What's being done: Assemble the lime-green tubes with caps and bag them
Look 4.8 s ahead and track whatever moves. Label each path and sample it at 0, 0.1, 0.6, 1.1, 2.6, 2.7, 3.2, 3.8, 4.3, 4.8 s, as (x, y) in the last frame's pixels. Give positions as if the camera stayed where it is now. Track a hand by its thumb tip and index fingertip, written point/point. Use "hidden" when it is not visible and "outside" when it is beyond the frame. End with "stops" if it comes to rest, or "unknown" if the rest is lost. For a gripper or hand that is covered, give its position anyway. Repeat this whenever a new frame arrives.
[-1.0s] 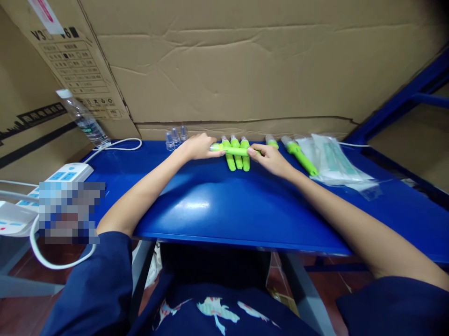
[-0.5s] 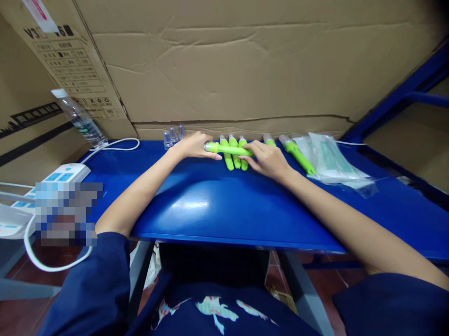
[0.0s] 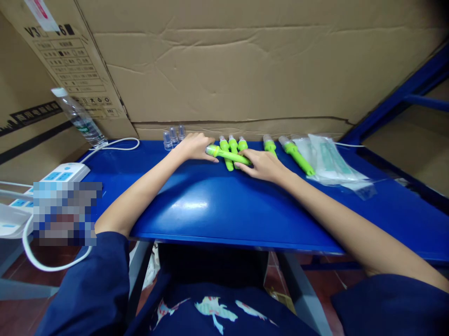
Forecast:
lime-green tube: (229, 155) (229, 156) (239, 141) (259, 140) (253, 150) (252, 148) (249, 145) stops
lime-green tube: (243, 147) (243, 147) (243, 147) (243, 147) (243, 147) (243, 147) (245, 157) stops
clear plastic cap: (182, 133) (182, 133) (183, 133) (184, 134) (185, 136) (185, 136) (187, 140) stops
left hand: (217, 162)/(209, 147) (218, 163)/(212, 146) (197, 137)/(194, 122) (184, 138)/(185, 124) (185, 140)/(186, 127) (185, 140)/(186, 128) (190, 140)/(190, 133) (190, 148)/(192, 142) stops
right hand: (236, 164)/(236, 157) (235, 167)/(235, 158) (247, 153)/(252, 150) (255, 146)/(265, 145) (248, 154)/(250, 148) (245, 156)/(243, 146) (241, 162)/(241, 158) (242, 162)/(240, 149) (243, 162)/(242, 142) (242, 164)/(239, 148)

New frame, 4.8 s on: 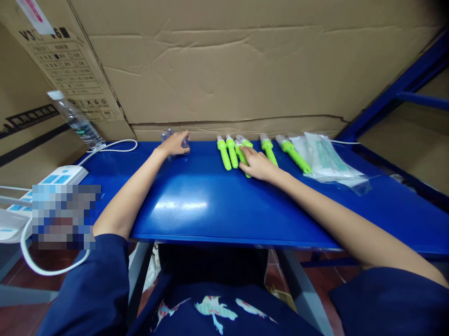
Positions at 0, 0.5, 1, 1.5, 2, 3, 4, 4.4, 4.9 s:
lime-green tube: (243, 158) (244, 159) (236, 156) (229, 156) (232, 150) stops
clear plastic cap: (184, 143) (185, 143) (198, 136) (205, 140) (208, 149) (207, 145) (209, 147) (203, 144) (208, 144)
left hand: (188, 150)/(190, 142) (189, 149)/(189, 142) (200, 128)/(196, 131) (219, 142)/(211, 142) (219, 155)/(217, 148) (220, 153)/(217, 145) (216, 156)/(213, 146) (215, 153)/(207, 148) (216, 155)/(213, 144)
right hand: (240, 163)/(237, 147) (241, 166)/(236, 148) (237, 167)/(226, 144) (233, 166)/(221, 147) (239, 153)/(235, 146) (239, 153)/(237, 144) (245, 147)/(243, 154) (242, 151)/(243, 143) (248, 147)/(248, 155)

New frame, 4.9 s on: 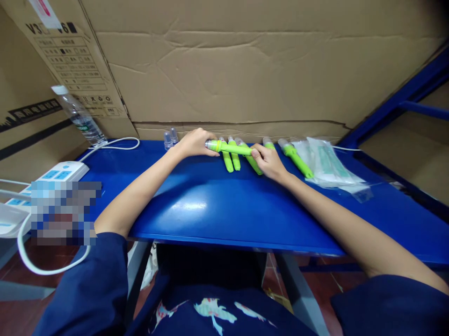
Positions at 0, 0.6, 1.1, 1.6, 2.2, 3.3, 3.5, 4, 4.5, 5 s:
lime-green tube: (233, 148) (234, 149) (235, 148) (233, 145) (235, 149) (256, 145) stops
lime-green tube: (235, 157) (235, 157) (235, 157) (235, 157) (235, 157) (235, 157) (235, 157) (235, 157) (234, 152) (244, 162)
clear plastic cap: (210, 145) (210, 147) (214, 146) (208, 144) (214, 147) (246, 135) (251, 138) stops
left hand: (218, 156)/(215, 145) (217, 156)/(212, 145) (221, 156)/(219, 144) (216, 152)/(211, 143) (219, 154)/(218, 144) (178, 131)/(174, 116) (175, 131)/(171, 122) (177, 140)/(173, 126) (180, 142)/(176, 122) (183, 143)/(179, 123)
right hand: (251, 149)/(250, 157) (242, 157)/(241, 149) (250, 145)/(249, 158) (241, 152)/(242, 145) (245, 150)/(246, 158) (253, 149)/(257, 145) (256, 153)/(262, 146) (251, 154)/(257, 152) (236, 163)/(233, 163) (241, 163)/(243, 154)

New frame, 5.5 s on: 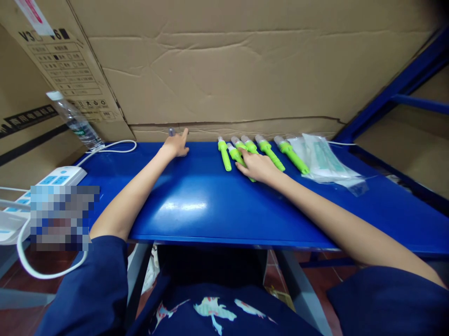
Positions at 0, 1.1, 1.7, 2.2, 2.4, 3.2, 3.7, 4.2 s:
lime-green tube: (240, 161) (245, 164) (237, 161) (233, 159) (232, 156) (227, 142) (226, 143) (225, 146)
clear plastic cap: hidden (199, 153) (198, 141) (207, 149) (209, 151) (202, 141) stops
left hand: (188, 149)/(186, 132) (201, 159)/(206, 147) (201, 140)/(198, 136) (217, 154)/(214, 148) (216, 155)/(216, 147) (214, 151)/(211, 143) (210, 151)/(208, 146) (213, 155)/(213, 144)
right hand: (237, 163)/(239, 150) (242, 168)/(239, 149) (237, 167)/(230, 145) (233, 164)/(230, 144) (234, 160)/(234, 151) (239, 150)/(240, 139) (243, 149)/(243, 142) (246, 146)/(246, 155)

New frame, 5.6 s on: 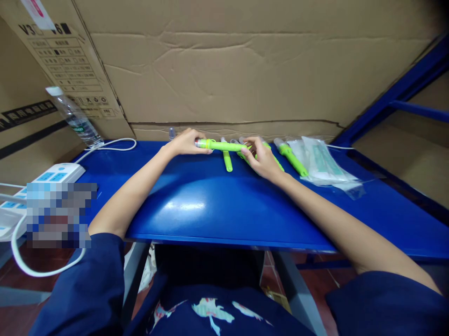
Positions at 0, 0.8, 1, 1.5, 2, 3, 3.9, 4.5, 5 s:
lime-green tube: (224, 146) (226, 148) (225, 148) (226, 149) (226, 150) (227, 161) (242, 150) (239, 157) (235, 156)
clear plastic cap: (201, 143) (201, 144) (201, 144) (202, 145) (205, 147) (211, 153) (233, 139) (229, 145) (225, 145)
left hand: (212, 152)/(201, 149) (214, 143)/(201, 153) (214, 141)/(202, 153) (216, 152)/(199, 152) (213, 160)/(202, 149) (219, 159)/(219, 141) (177, 140)/(169, 120) (177, 141)/(172, 127) (180, 141)/(179, 128)
right hand: (240, 150)/(241, 145) (245, 148)/(244, 153) (245, 147)/(244, 155) (239, 155)/(238, 149) (240, 148)/(244, 160) (228, 171)/(228, 165) (239, 157)/(245, 149) (238, 161)/(243, 154) (233, 165)/(232, 159)

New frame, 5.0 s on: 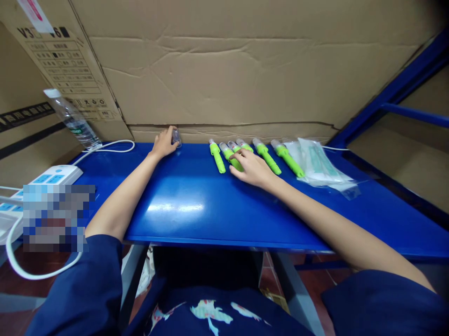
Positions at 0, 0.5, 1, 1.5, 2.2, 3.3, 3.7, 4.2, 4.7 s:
lime-green tube: (217, 157) (217, 157) (225, 170) (224, 171) (221, 170) (225, 158) (227, 150) stops
clear plastic cap: (176, 137) (184, 140) (192, 141) (193, 146) (199, 147) (203, 154) (201, 147) stops
left hand: (178, 143)/(177, 130) (185, 147)/(185, 132) (191, 149)/(193, 135) (195, 148)/(196, 138) (196, 140)/(192, 138) (214, 163)/(218, 154) (211, 153)/(211, 148) stops
right hand: (231, 166)/(230, 161) (228, 168)/(226, 159) (223, 169)/(223, 167) (223, 177)/(221, 163) (221, 177)/(216, 160) (237, 148)/(236, 155) (234, 154)/(238, 143) (246, 141)/(243, 157) (241, 147)/(243, 153)

